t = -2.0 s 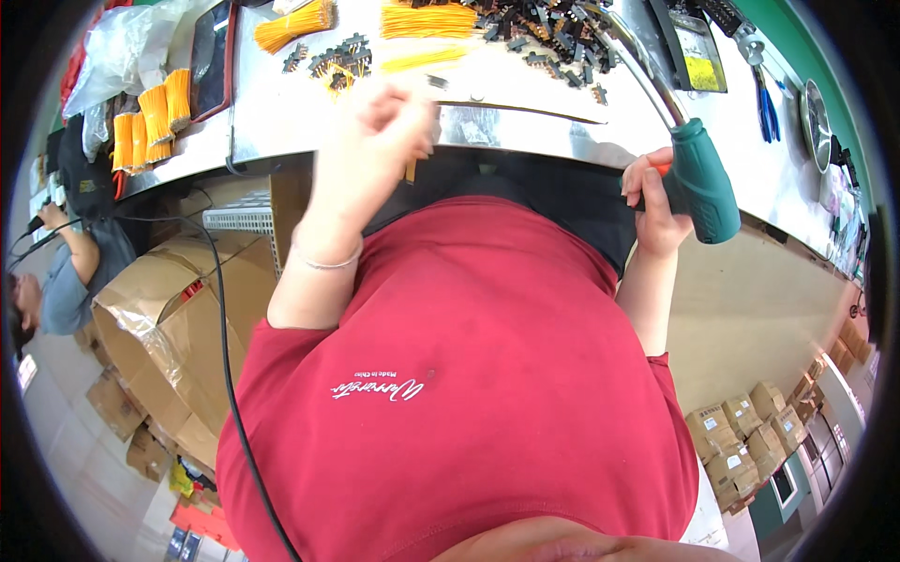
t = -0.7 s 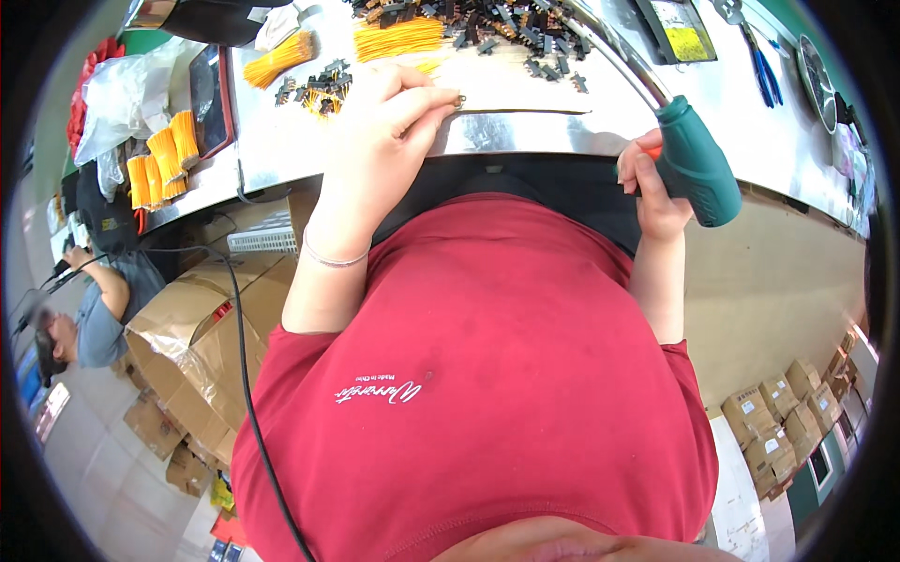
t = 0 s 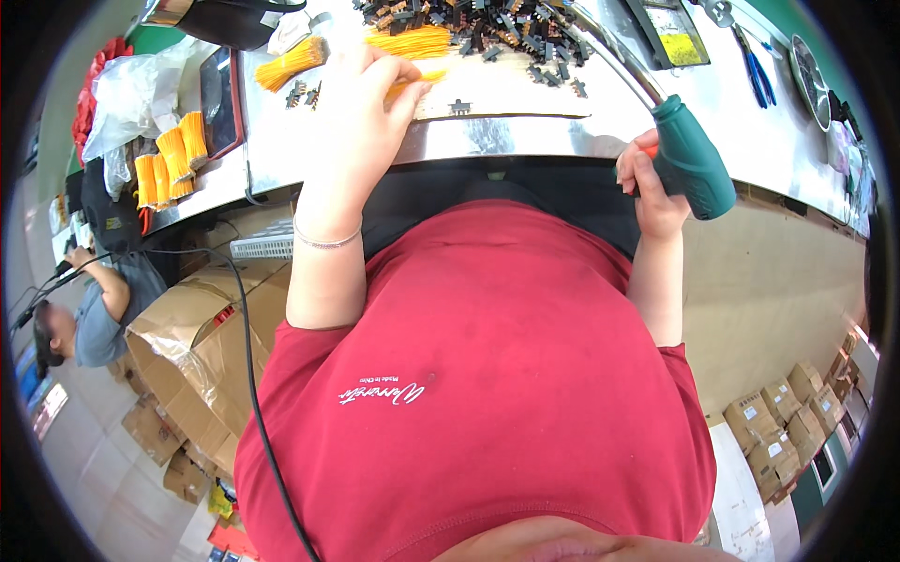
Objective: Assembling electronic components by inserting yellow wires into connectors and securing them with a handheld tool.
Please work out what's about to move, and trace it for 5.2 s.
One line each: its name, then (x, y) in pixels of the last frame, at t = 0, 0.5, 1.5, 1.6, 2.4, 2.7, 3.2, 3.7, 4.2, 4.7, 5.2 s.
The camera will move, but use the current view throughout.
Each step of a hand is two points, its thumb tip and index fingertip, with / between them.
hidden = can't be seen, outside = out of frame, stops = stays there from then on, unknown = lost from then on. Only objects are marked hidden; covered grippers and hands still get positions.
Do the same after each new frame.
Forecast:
green soldering gun: (675, 122) (676, 122) (676, 110) (682, 114) (582, 140) (604, 172) (595, 215) (592, 214) (600, 222) stops
few thin yellow wires: hidden (433, 74) (429, 122) (442, 153) (472, 179) (445, 158) (449, 159) (449, 159) (448, 158) (447, 158) (457, 157)
left hand: (422, 86)/(411, 75) (422, 76)/(410, 75) (436, 90)/(438, 94) (454, 110)/(454, 118) (489, 146)/(490, 158) (453, 129)/(458, 140) stops
right hand: (635, 151)/(638, 138) (636, 150)/(639, 137) (635, 143)/(638, 127) (635, 145)/(638, 127) (534, 195)/(526, 130) (560, 205)/(558, 181) (568, 221)/(567, 232) (568, 216)/(565, 231) (571, 234)/(563, 230) stops

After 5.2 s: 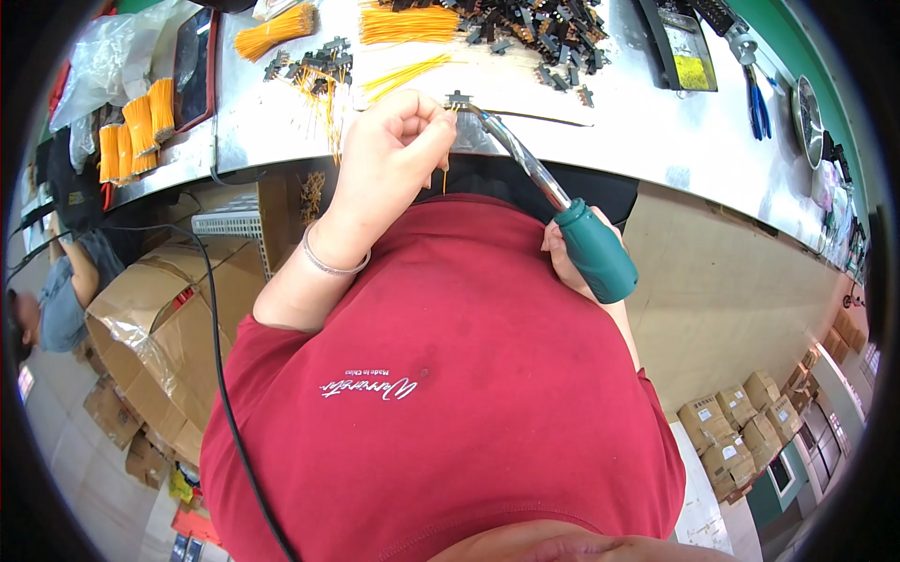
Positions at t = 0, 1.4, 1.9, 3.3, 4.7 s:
green soldering gun: (581, 226) (675, 168) (637, 178) (643, 164) hidden
small black connector: (458, 100) (458, 99) (321, 60) hidden hidden
few thin yellow wires: (446, 152) (447, 151) (334, 112) hidden hidden
left hand: (450, 116)/(450, 133) (453, 122)/(447, 135) (329, 86)/(327, 93) (486, 101)/(492, 83) (422, 69)/(408, 61)
right hand: (548, 240)/(544, 233) (613, 179)/(614, 181) (598, 173)/(597, 172) (600, 173)/(599, 162) unknown

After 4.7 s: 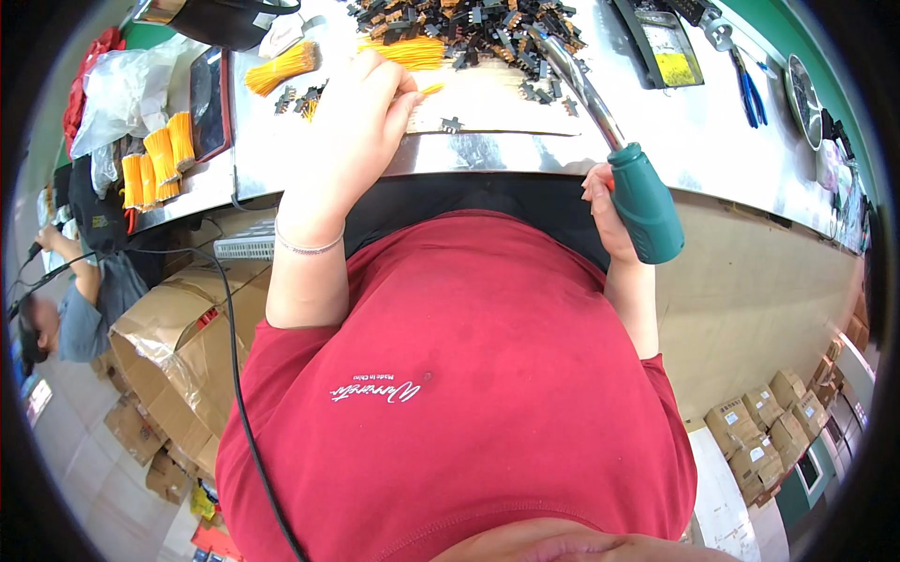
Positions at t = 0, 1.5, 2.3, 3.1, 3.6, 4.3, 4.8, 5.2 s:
green soldering gun: hidden (616, 192) (613, 197) (608, 222) (622, 220) (590, 231) stops
few thin yellow wires: (426, 91) (487, 202) (441, 184) hidden hidden (449, 152) stops
left hand: (417, 96)/(403, 90) (498, 181)/(498, 195) (459, 157)/(461, 164) (438, 150)/(430, 144) (440, 146)/(430, 144) (448, 147)/(447, 158) stops

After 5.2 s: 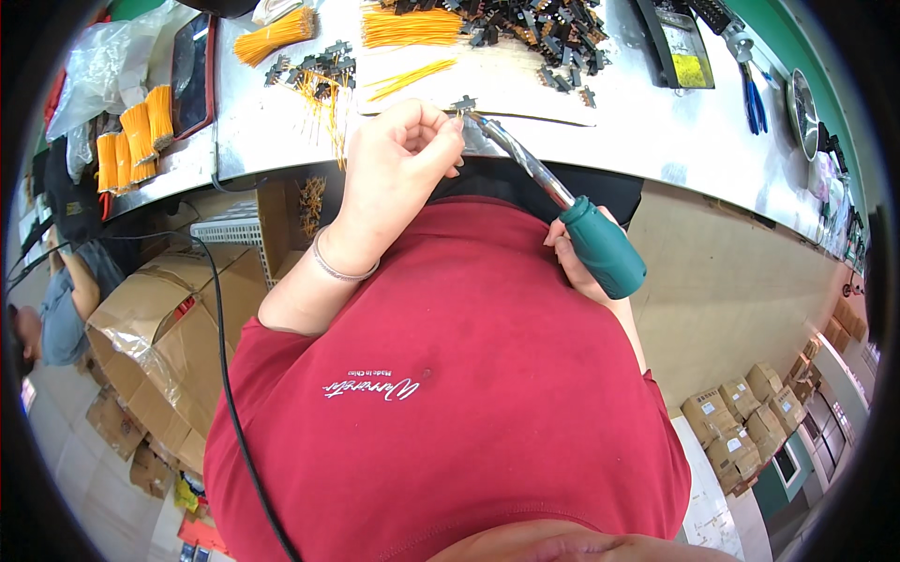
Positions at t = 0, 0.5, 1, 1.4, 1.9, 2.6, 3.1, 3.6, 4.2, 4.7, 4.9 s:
green soldering gun: (589, 223) (590, 225) (592, 226) (591, 225) (588, 221) (622, 213) (707, 158) (696, 153) stops
small black connector: (465, 104) (465, 104) (465, 104) (465, 104) (465, 104) (462, 104) (373, 76) hidden hidden hidden hidden
small black connector: hidden hidden hidden hidden hidden hidden hidden hidden (489, 98) (461, 102) (461, 102)
few thin yellow wires: (460, 133) (460, 135) (458, 136) (455, 156) (458, 152) (455, 153) (376, 129) hidden hidden hidden hidden
left hand: (458, 125)/(455, 140) (458, 125)/(455, 140) (459, 127)/(453, 141) (460, 131)/(453, 144) (462, 127)/(456, 143) (463, 127)/(456, 143) (377, 107)/(375, 115) (491, 86)/(514, 65) (481, 105)/(480, 90) (442, 94)/(435, 79) (425, 76)/(416, 63)
right hand: (558, 234)/(554, 238) (562, 236)/(557, 238) (559, 236)/(558, 238) (554, 238)/(558, 237) (557, 235)/(557, 235) (584, 225)/(583, 217) (669, 177)/(666, 177) (653, 170)/(658, 157) (650, 167)/(658, 154) unknown

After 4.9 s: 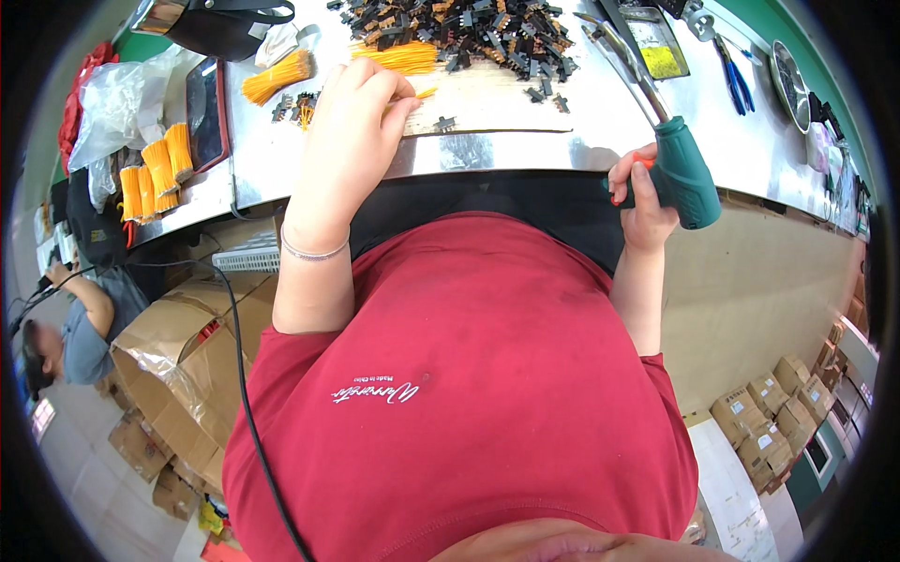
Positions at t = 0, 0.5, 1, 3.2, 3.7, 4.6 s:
green soldering gun: (675, 142) (675, 143) (669, 160) (580, 219) (578, 220) (587, 216)
few thin yellow wires: hidden (424, 91) (466, 141) (441, 176) stops
left hand: (412, 103)/(403, 92) (415, 92)/(406, 86) (459, 151)/(456, 150) (442, 141)/(444, 159) stops
right hand: (634, 163)/(639, 151) (633, 165)/(638, 151) (628, 181)/(628, 167) (557, 230)/(551, 232) (557, 232)/(551, 234) (551, 239)/(548, 227)

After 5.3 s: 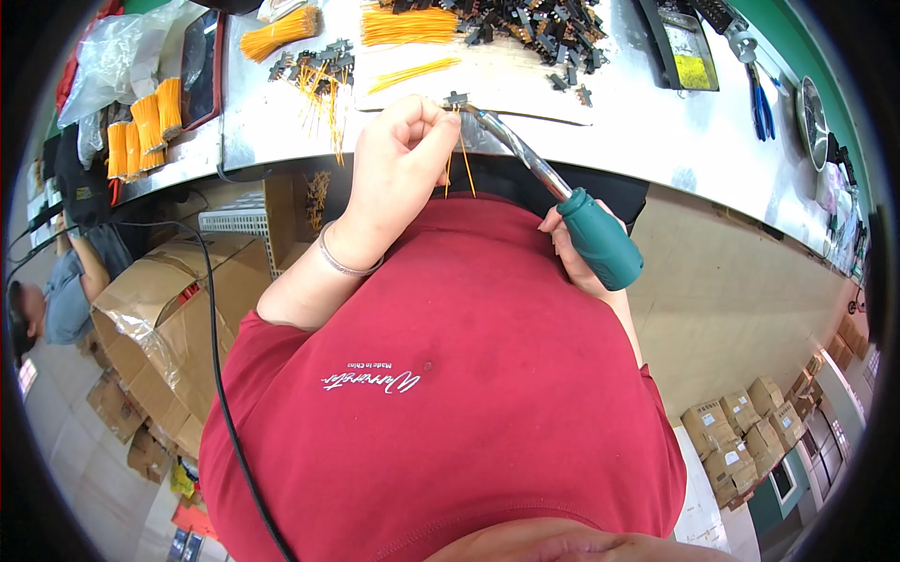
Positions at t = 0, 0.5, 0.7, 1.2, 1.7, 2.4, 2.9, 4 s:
green soldering gun: (584, 214) (583, 216) (600, 215) (689, 166) (682, 170) (693, 171) (689, 170) (674, 166)
small black connector: (456, 100) (456, 100) (456, 100) (458, 100) (321, 61) hidden hidden hidden
few thin yellow wires: (456, 152) (457, 150) (457, 152) (459, 152) (341, 113) hidden hidden hidden
left hand: (456, 118)/(451, 137) (457, 118)/(452, 138) (455, 120)/(452, 139) (456, 122)/(453, 139) (330, 83)/(326, 93) (504, 105)/(503, 99) (530, 107)/(548, 94) (442, 102)/(444, 83)
right hand: (553, 221)/(552, 220) (557, 225)/(552, 224) (558, 230)/(556, 223) (649, 176)/(647, 171) (630, 174)/(640, 162) (640, 176)/(650, 163) (639, 175)/(647, 164) (626, 171)/(634, 163)

